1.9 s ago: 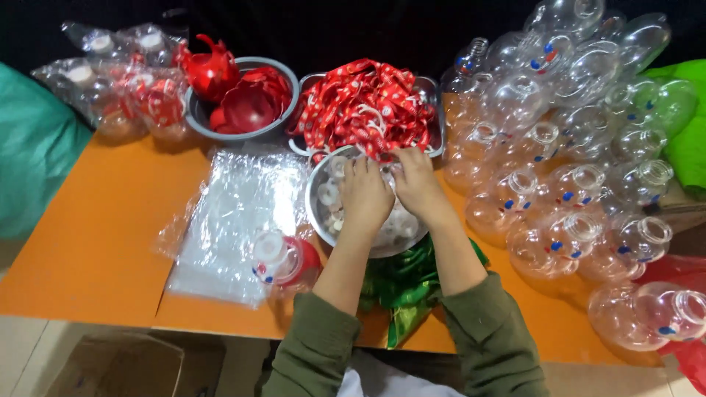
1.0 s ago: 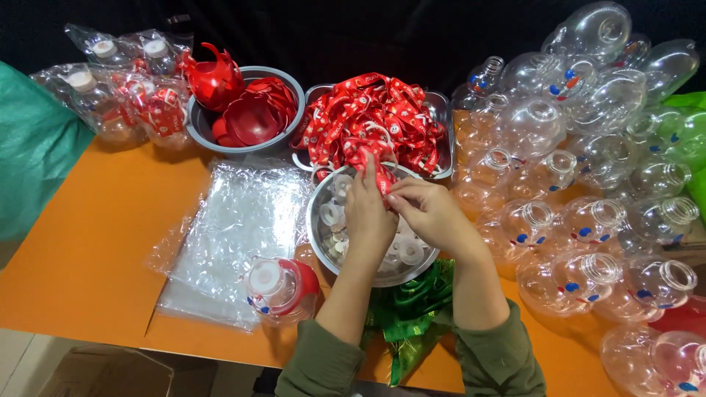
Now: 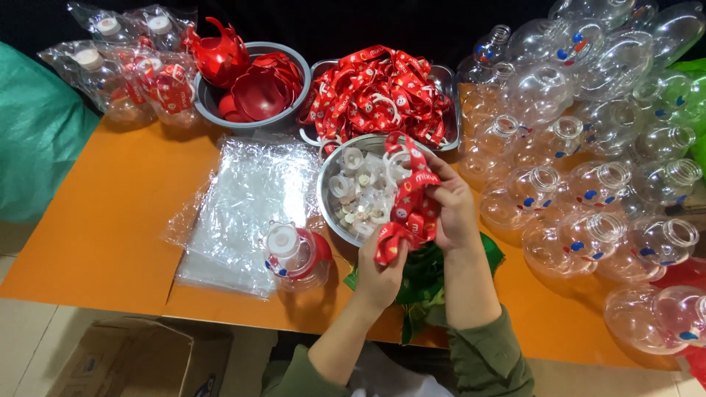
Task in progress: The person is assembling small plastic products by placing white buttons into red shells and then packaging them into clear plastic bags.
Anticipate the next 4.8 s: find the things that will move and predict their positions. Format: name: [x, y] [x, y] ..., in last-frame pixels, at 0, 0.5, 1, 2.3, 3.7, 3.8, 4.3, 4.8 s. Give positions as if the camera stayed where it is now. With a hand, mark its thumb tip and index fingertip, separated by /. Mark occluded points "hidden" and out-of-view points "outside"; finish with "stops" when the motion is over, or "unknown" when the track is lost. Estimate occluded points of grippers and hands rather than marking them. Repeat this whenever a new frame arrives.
red patterned lanyard with white ring: [411, 204] [397, 246] [387, 270] [371, 269] [393, 269] [391, 268] [374, 242] [371, 244]
left hand: [405, 240]/[407, 237] [364, 239]/[371, 239] [374, 252]/[368, 220] [336, 219]/[340, 206] [377, 246]/[391, 246] [373, 247]/[391, 246] [374, 259]/[375, 230] [380, 264]/[372, 230]
right hand: [422, 190]/[422, 156] [424, 238]/[411, 222] [403, 249]/[408, 217] [416, 246]/[402, 228] [409, 230]/[413, 225] [406, 224]/[410, 219] [401, 202]/[397, 203] [378, 204]/[380, 196]

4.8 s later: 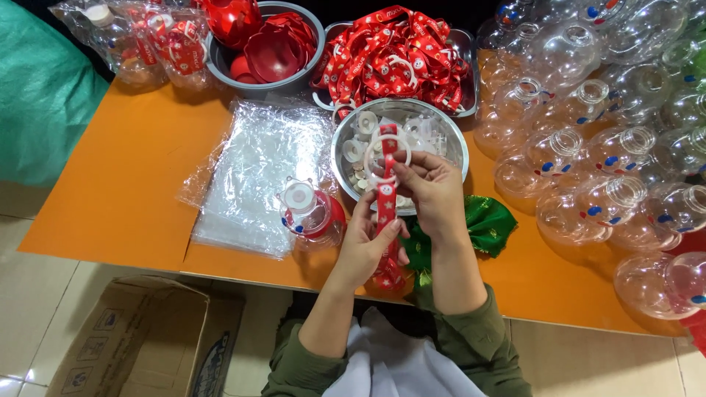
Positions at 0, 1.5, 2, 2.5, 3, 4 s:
red patterned lanyard with white ring: [386, 204] [396, 211] [379, 198] [378, 195] [379, 213] [377, 234]
left hand: [395, 223]/[388, 190] [384, 163]/[405, 162] [333, 142]/[363, 123] [310, 131]/[344, 130] [339, 154]/[386, 148] [366, 188]/[386, 183]
right hand: [395, 163]/[397, 156] [406, 169]/[409, 154] [389, 236]/[384, 219] [404, 234]/[390, 225] [412, 233]/[406, 219] [382, 219]/[378, 213]

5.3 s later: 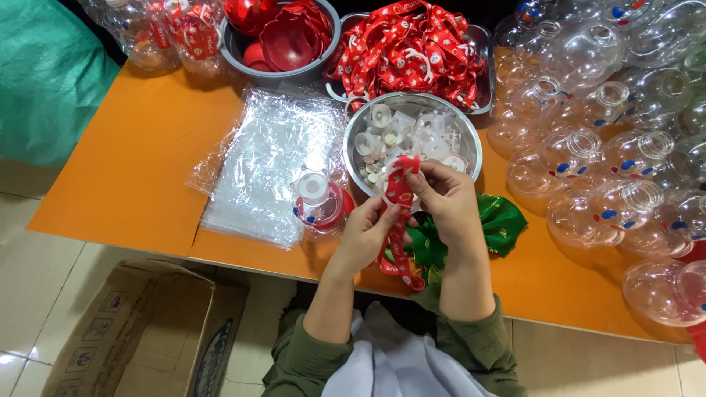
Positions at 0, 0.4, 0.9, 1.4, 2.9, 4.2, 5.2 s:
left hand: [398, 206]/[406, 209] [404, 214]/[408, 219] [383, 208]/[414, 211] [394, 206]/[412, 209] [397, 204]/[412, 191] [391, 202]/[397, 180] [395, 199]/[398, 172]
right hand: [408, 173]/[406, 172] [424, 157]/[427, 158] [422, 149]/[424, 148] [416, 167]/[416, 163] [401, 189]/[405, 169] [396, 180]/[397, 176] [404, 175]/[398, 174]

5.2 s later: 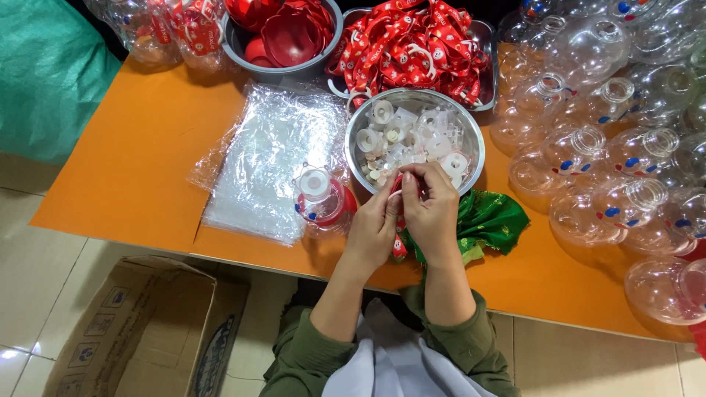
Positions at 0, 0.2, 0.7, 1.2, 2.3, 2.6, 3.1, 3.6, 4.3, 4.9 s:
red patterned lanyard with white ring: [399, 210] [400, 210] [409, 205] [404, 200] [403, 207] [406, 203] [384, 226] [390, 231] [383, 222] [378, 219]
left hand: [396, 195]/[399, 168] [391, 197]/[404, 201] [410, 207]/[415, 212] [396, 196]/[410, 190] [403, 206]/[396, 173] [406, 219]/[390, 203] [398, 245]/[370, 219] [383, 240]/[386, 244] [386, 249]/[386, 243] [250, 204]/[233, 193]
right hand: [406, 171]/[400, 170] [398, 175]/[397, 170] [405, 172]/[412, 161] [402, 165]/[414, 146] [407, 221]/[409, 202] [408, 215]/[411, 200] [386, 236]/[388, 224] [395, 240]/[395, 228] [391, 236]/[407, 219] [262, 258]/[249, 238]

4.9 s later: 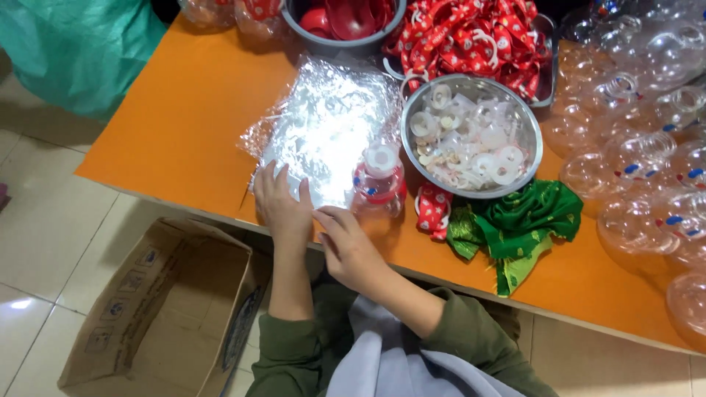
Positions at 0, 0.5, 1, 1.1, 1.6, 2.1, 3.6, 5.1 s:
clear plastic bag: [325, 135] [324, 130] [320, 133] [306, 137] [320, 178] [400, 217] [448, 261] [466, 243]
left hand: [304, 180]/[288, 168] [293, 184]/[290, 179] [286, 186]/[274, 172] [286, 185]/[272, 170] [273, 189]/[251, 169] [341, 200]/[323, 180] [467, 242]/[474, 243] [491, 221]/[482, 207]
right hand: [321, 234]/[311, 213] [305, 189]/[309, 164] [304, 185]/[300, 179] [303, 182]/[296, 175] [395, 204]/[390, 199] [492, 196]/[490, 193] [487, 238]/[496, 242] [501, 219]/[501, 215]

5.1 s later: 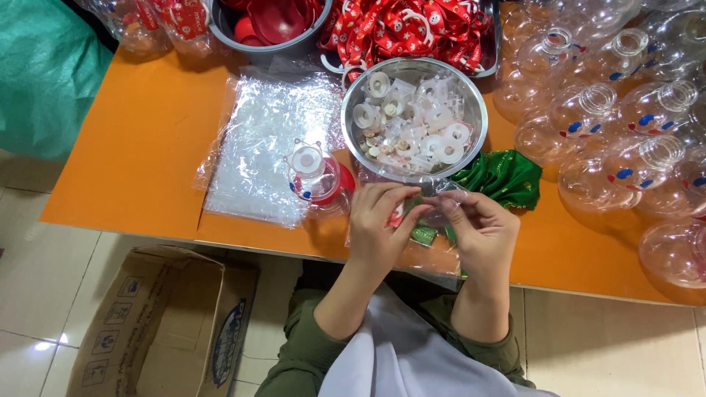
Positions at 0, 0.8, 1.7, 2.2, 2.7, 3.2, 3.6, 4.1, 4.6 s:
clear plastic bag: [408, 229] [411, 230] [413, 233] [422, 224] [419, 227] [425, 235] [430, 236] [441, 238] [442, 233]
left hand: [428, 204]/[415, 190] [411, 199]/[410, 198] [393, 188]/[394, 187] [411, 196]/[398, 178] [393, 185]/[389, 184] [394, 183]/[392, 184] [405, 195]/[401, 193] [379, 185]/[389, 184] [374, 186]/[374, 184]
right hand: [440, 200]/[440, 195] [435, 199]/[430, 199] [452, 193]/[443, 191] [457, 191]/[455, 182] [442, 196]/[445, 182] [465, 201]/[460, 186] [480, 187]/[475, 180] [496, 189]/[490, 183] [498, 187]/[492, 181]

